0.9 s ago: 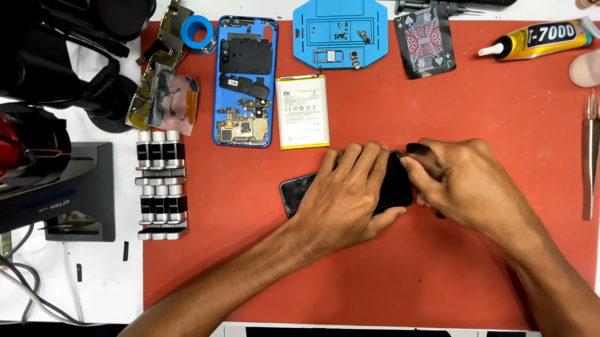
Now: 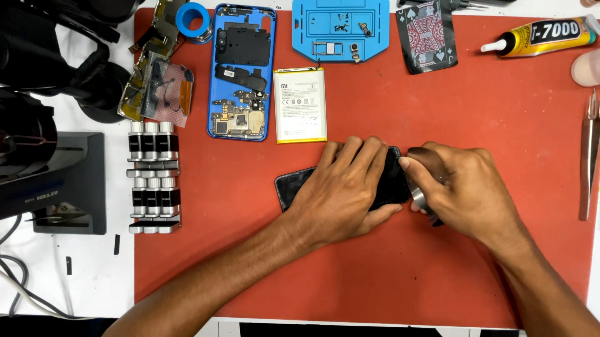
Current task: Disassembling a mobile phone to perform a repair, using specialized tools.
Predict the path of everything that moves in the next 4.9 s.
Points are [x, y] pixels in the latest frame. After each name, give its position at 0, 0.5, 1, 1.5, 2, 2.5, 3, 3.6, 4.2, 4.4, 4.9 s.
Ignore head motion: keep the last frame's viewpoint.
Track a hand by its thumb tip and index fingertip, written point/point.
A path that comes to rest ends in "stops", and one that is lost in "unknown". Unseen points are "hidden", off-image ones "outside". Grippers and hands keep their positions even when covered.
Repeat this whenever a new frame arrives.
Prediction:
curved metal pry tool: [423, 178] [422, 173] [421, 162] [421, 159] [427, 186] [433, 205] [432, 204] [427, 188] [424, 172] stops
right hand: [405, 160]/[414, 180] [404, 153]/[403, 157] [401, 143]/[406, 149] [402, 139]/[406, 150] [410, 168]/[412, 185] [414, 189]/[415, 211] [415, 185]/[410, 200] [409, 167]/[411, 182] [401, 151]/[409, 171] [403, 148]/[405, 165] [404, 148]/[405, 151]

